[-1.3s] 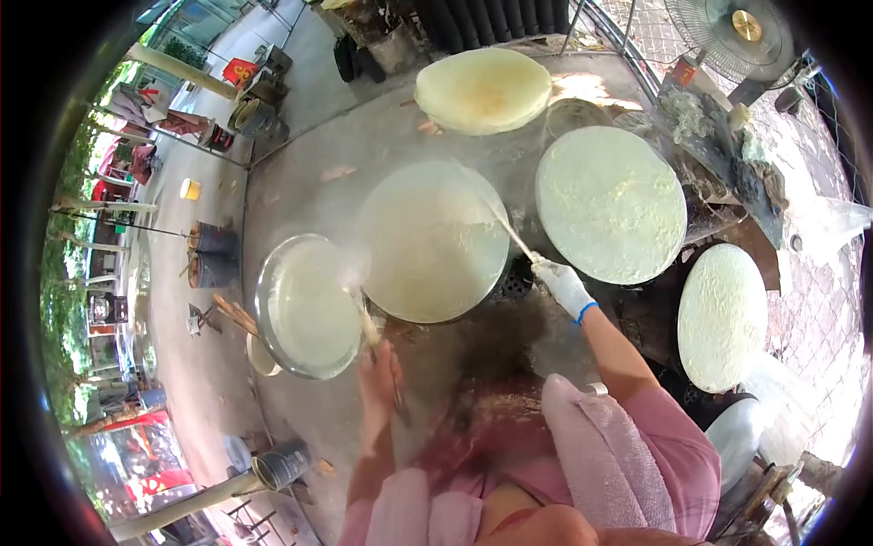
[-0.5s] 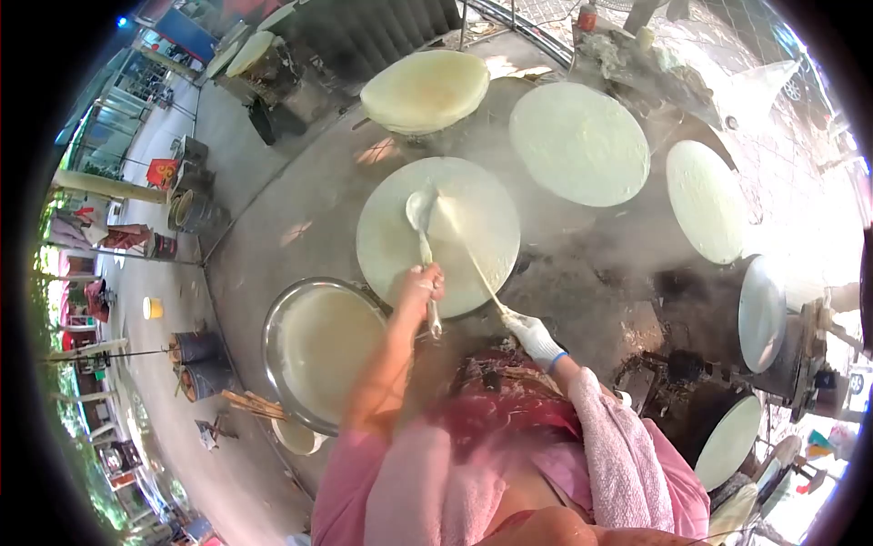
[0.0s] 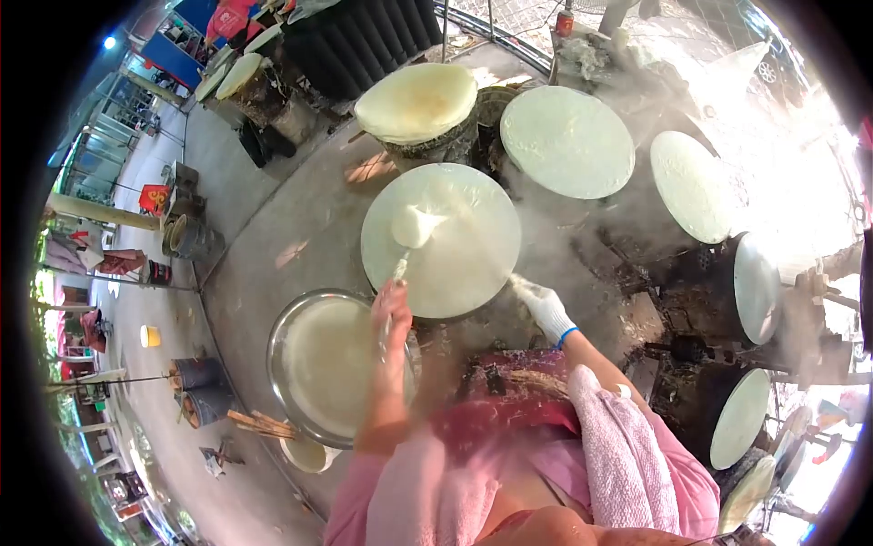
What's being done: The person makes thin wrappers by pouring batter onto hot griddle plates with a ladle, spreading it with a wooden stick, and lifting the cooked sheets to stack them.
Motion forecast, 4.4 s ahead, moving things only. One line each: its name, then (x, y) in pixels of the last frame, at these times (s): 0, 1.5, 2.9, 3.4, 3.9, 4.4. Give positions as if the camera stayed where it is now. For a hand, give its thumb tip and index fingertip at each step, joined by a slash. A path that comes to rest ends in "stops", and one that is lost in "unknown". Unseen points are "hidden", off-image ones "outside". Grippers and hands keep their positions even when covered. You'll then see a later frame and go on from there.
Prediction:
metal ladle: (404, 259) (781, 282) (757, 238) (747, 238) (752, 244) (750, 284)
wooden spreading stick: (480, 257) (773, 328) (783, 287) (776, 281) (769, 281) (779, 307)
left hand: (390, 281)/(394, 282) (777, 293)/(774, 283) (751, 260)/(749, 262) (745, 255)/(741, 260) (746, 252)/(743, 246) (741, 284)/(738, 277)
right hand: (517, 286)/(512, 281) (760, 342)/(758, 343) (783, 326)/(778, 324) (781, 321)/(775, 322) (775, 324)/(769, 320) (767, 331)/(761, 325)

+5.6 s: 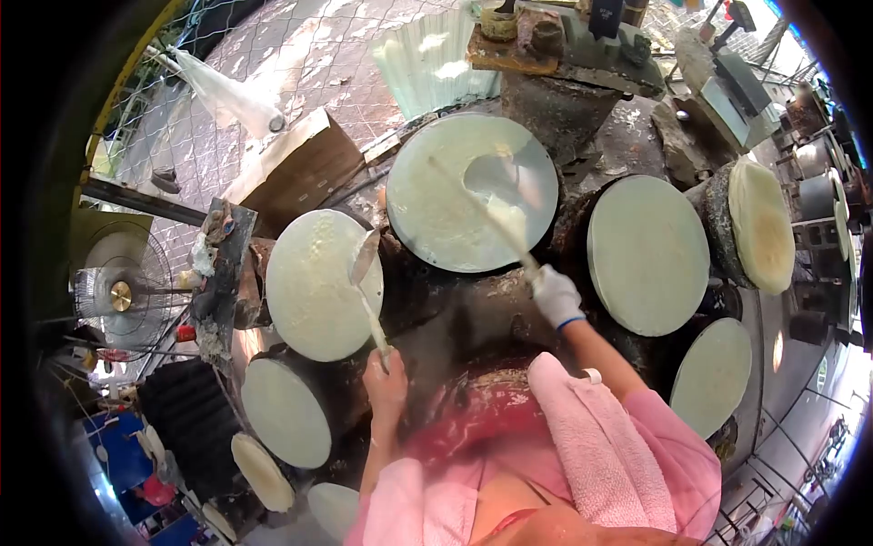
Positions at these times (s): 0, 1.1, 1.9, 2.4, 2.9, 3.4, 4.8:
metal ladle: (370, 303) (384, 289) (434, 182) (447, 237) (381, 267) (397, 301) (528, 244)
wooden spreading stick: (487, 218) (553, 205) (510, 222) (501, 216) (473, 259) (595, 276) (816, 207)
thin round wrapper: (648, 255) (648, 255) (648, 255) (648, 255) (648, 255) (648, 255) (757, 226)
left hand: (394, 351)/(393, 354) (409, 337)/(406, 340) (442, 199)/(441, 208) (464, 241)/(468, 248) (374, 306)/(394, 308) (381, 315)/(397, 326) (508, 262)/(523, 276)
right hand: (531, 272)/(542, 280) (564, 250)/(562, 240) (563, 280)/(563, 266) (517, 287)/(512, 280) (522, 301)/(522, 285) (581, 356)/(612, 340) (814, 212)/(820, 200)

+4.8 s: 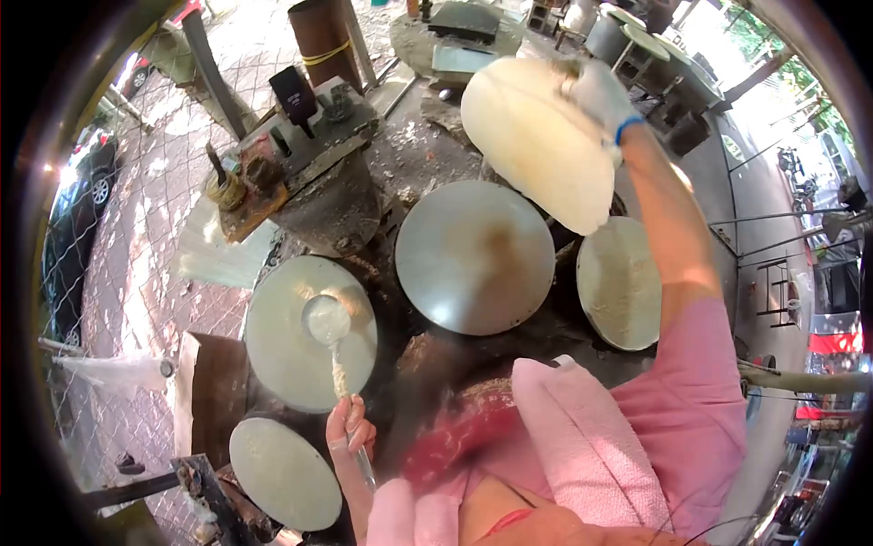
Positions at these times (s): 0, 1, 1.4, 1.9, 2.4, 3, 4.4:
metal ladle: (338, 375) (499, 353) (526, 341) (608, 332) (601, 396) (511, 470) outside
wooden spreading stick: (562, 75) (637, 163) (694, 322) (687, 327) (669, 206) (705, 73) (570, 534)
thin round wrapper: (539, 142) (552, 127) (552, 127) (552, 127) (552, 127) (552, 127) hidden
thin round wrapper: (621, 283) (621, 283) (621, 283) (621, 283) (621, 283) (692, 152) (559, 127)
left hand: (337, 399)/(353, 400) (498, 389)/(520, 382) (516, 366)/(531, 368) (600, 359)/(614, 357) (599, 423)/(611, 414) (518, 493)/(527, 479) outside
right hand: (561, 84)/(562, 64) (636, 190)/(639, 180) (687, 372)/(698, 366) (689, 361)/(699, 348) (684, 275)/(691, 251) (728, 112)/(719, 92) (610, 502)/(594, 502)

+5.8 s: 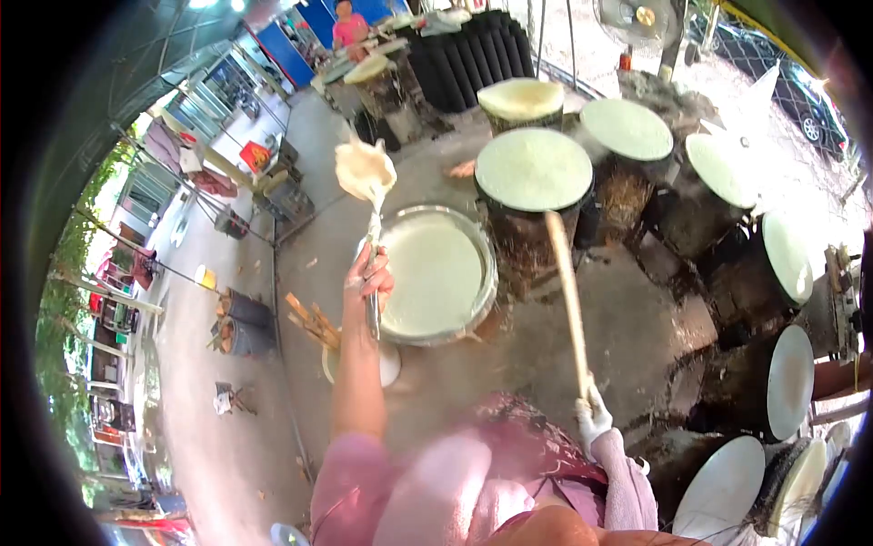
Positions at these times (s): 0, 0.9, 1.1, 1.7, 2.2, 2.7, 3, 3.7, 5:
metal ladle: (374, 225) (774, 343) (822, 375) (811, 376) (820, 333) (829, 295) (818, 296) (800, 291) (817, 300)
wooden spreading stick: (569, 303) (744, 444) (779, 451) (801, 412) (807, 388) (806, 416) (805, 393) (806, 376) (800, 336)
left hand: (364, 246)/(381, 250) (764, 329)/(764, 343) (819, 369)/(812, 379) (803, 374)/(803, 369) (808, 321)/(812, 323) (820, 301)/(817, 302) (811, 301)/(806, 300) (795, 296)/(791, 294) (809, 290)/(808, 289)
right hand: (579, 400)/(590, 378) (701, 467)/(706, 473) (746, 462)/(745, 469) (787, 401)/(780, 407) (789, 394)/(786, 403) (790, 424)/(786, 429) (791, 419)/(788, 421) (796, 415)/(792, 413) (803, 336)/(799, 331)

